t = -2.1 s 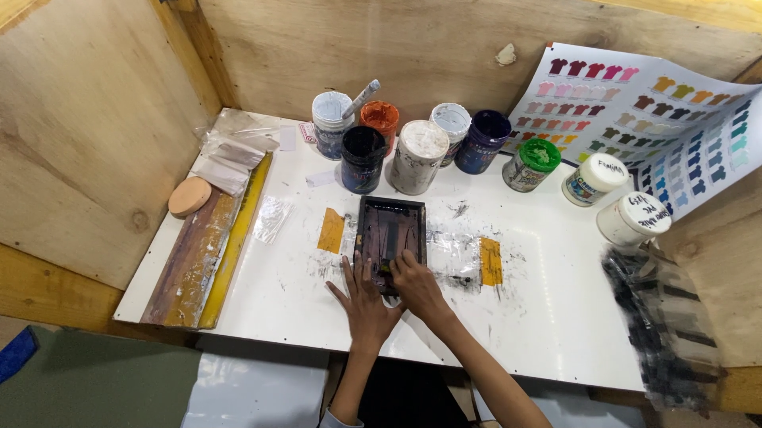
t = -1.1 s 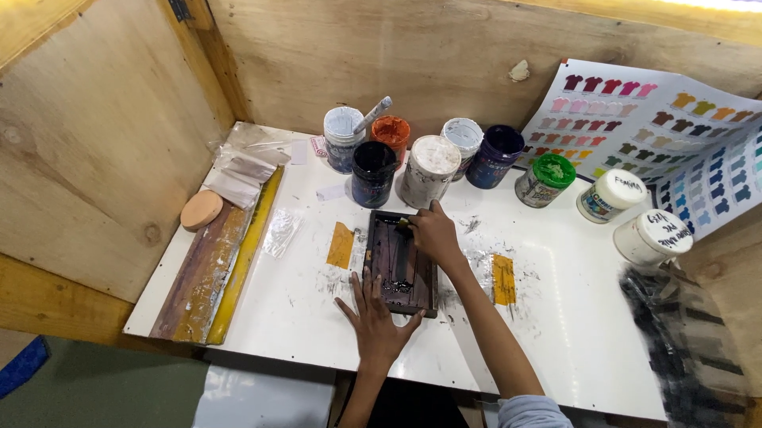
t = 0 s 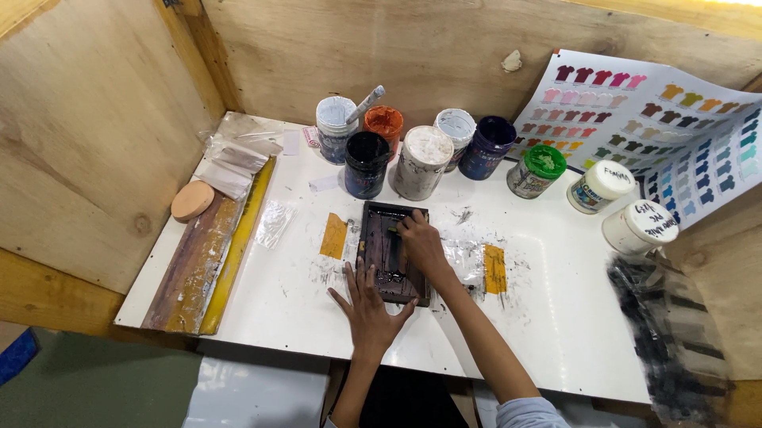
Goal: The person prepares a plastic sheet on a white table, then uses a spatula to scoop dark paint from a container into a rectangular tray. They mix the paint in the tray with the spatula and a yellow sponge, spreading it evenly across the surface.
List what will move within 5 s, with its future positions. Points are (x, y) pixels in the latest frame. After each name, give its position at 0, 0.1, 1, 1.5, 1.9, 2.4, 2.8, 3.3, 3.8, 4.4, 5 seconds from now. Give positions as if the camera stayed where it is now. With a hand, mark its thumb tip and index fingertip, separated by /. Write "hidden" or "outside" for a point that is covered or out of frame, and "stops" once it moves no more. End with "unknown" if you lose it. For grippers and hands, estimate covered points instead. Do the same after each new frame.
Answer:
small yellow squeegee: (398, 231) (398, 233) (390, 266) (388, 272) (391, 264) (396, 219) (392, 218) (390, 230) (387, 245) (385, 261) (385, 272)
right hand: (409, 232)/(403, 228) (407, 238)/(401, 232) (408, 270)/(398, 261) (407, 277)/(397, 271) (405, 270)/(396, 262) (401, 221)/(402, 220) (400, 221)/(397, 217) (403, 238)/(396, 230) (403, 253)/(393, 241) (400, 267)/(391, 259) (404, 280)/(394, 273)

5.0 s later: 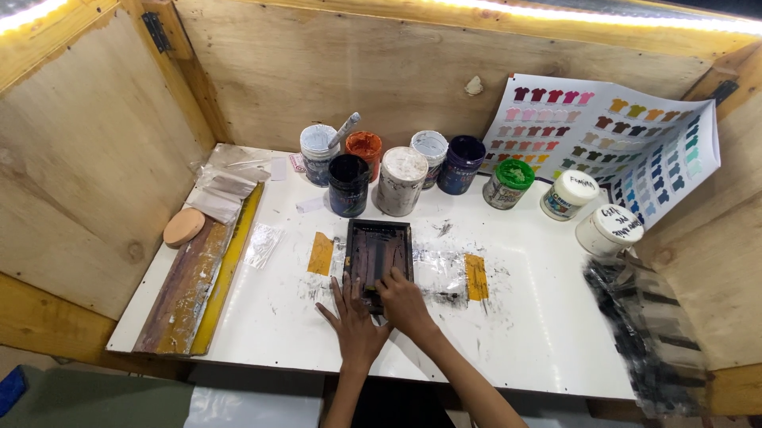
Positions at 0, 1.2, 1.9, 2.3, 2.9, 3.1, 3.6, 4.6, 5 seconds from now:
small yellow squeegee: (373, 287) (365, 240) (358, 278) (344, 252) (357, 215) (357, 212) (362, 218) (422, 213) (422, 213)
left hand: (395, 316)/(356, 279) (402, 312)/(356, 278) (393, 318)/(361, 282) (398, 314)/(360, 283) (403, 312)/(358, 279) (403, 312)/(357, 279) (403, 313)/(357, 279) (332, 270)/(335, 259) (332, 272)/(334, 259)
right hand: (392, 293)/(381, 286) (391, 256)/(384, 248) (392, 292)/(381, 284) (389, 258)/(389, 256) (386, 230)/(388, 228) (387, 228)/(393, 214) (397, 225)/(397, 210) (405, 259)/(412, 240) (407, 259)/(414, 240)

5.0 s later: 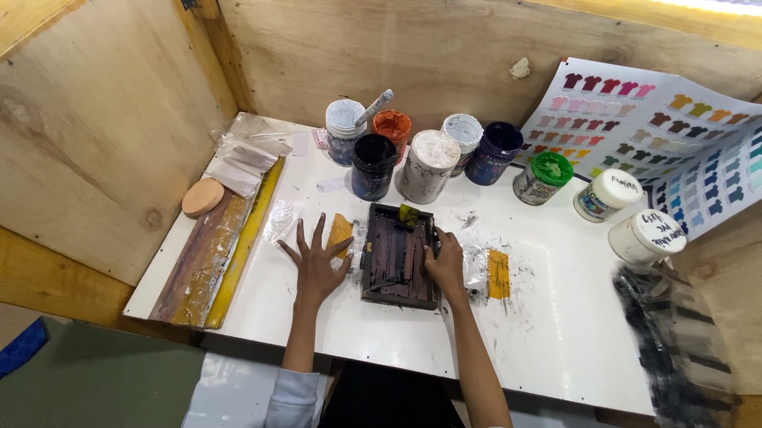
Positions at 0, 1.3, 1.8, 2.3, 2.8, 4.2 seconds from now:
dark rectangular printing frame tray: (399, 256) (483, 255) (465, 260) (435, 259) (424, 260) (426, 261)
left hand: (350, 255)/(353, 242) (353, 261)/(349, 262) (350, 258)/(346, 261) (336, 258)/(336, 257) (333, 253)/(324, 242) (327, 251)/(319, 238)
right hand: (428, 248)/(436, 229) (508, 252)/(518, 236) (490, 252)/(498, 235) (461, 249)/(468, 231) (452, 249)/(458, 232) (451, 253)/(462, 234)

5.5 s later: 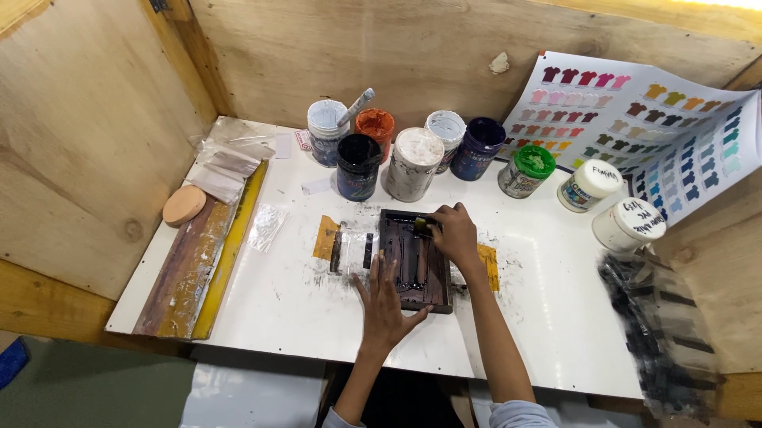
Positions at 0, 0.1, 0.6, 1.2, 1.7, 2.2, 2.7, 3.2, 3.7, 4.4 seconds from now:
small yellow squeegee: (424, 225) (422, 223) (418, 225) (414, 226) (406, 229) (402, 237) (404, 256) (412, 271) (414, 282) (416, 258)
right hand: (430, 225)/(430, 216) (429, 224)/(428, 213) (426, 223)/(427, 213) (421, 233)/(418, 222) (425, 231)/(416, 224) (421, 237)/(416, 230) (423, 254)/(416, 247) (423, 274)/(415, 263) (427, 285)/(415, 272) (425, 254)/(420, 247)

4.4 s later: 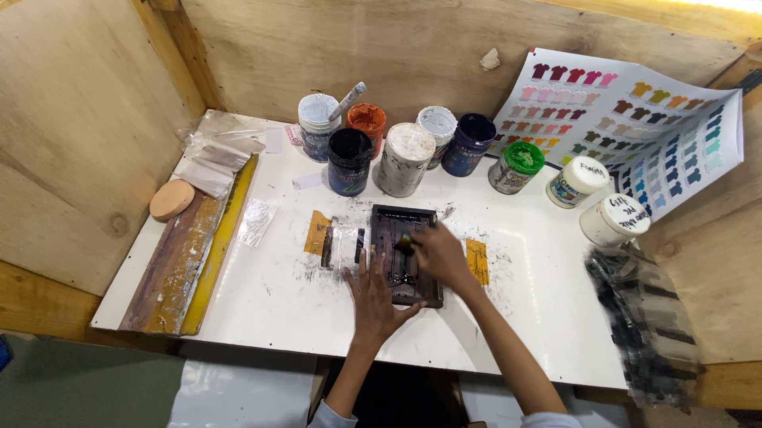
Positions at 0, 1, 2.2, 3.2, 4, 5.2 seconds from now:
small yellow squeegee: (406, 244) (405, 213) (403, 250) (408, 258) (407, 273) (405, 269)
right hand: (416, 248)/(412, 241) (411, 216)/(408, 211) (414, 257)/(407, 250) (418, 261)/(414, 257) (413, 280)/(414, 264) (413, 269)/(412, 264)

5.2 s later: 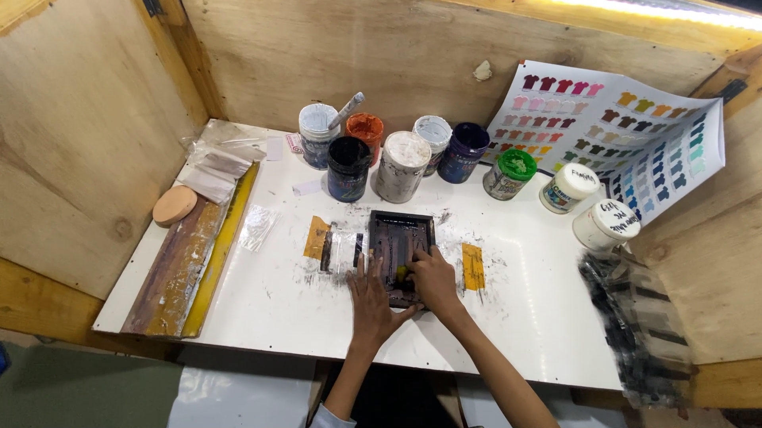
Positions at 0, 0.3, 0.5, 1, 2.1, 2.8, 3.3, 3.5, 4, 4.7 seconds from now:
small yellow squeegee: (402, 273) (402, 270) (402, 268) (402, 264) (402, 250) (401, 236) (401, 235) (402, 229) (402, 222) (404, 221)
right hand: (410, 274)/(409, 268) (410, 272)/(409, 266) (409, 271)/(408, 263) (407, 268)/(408, 259) (409, 255)/(409, 249) (404, 241)/(407, 233) (407, 240)/(407, 231) (406, 234)/(407, 225) (403, 226)/(406, 220) (413, 223)/(417, 205)

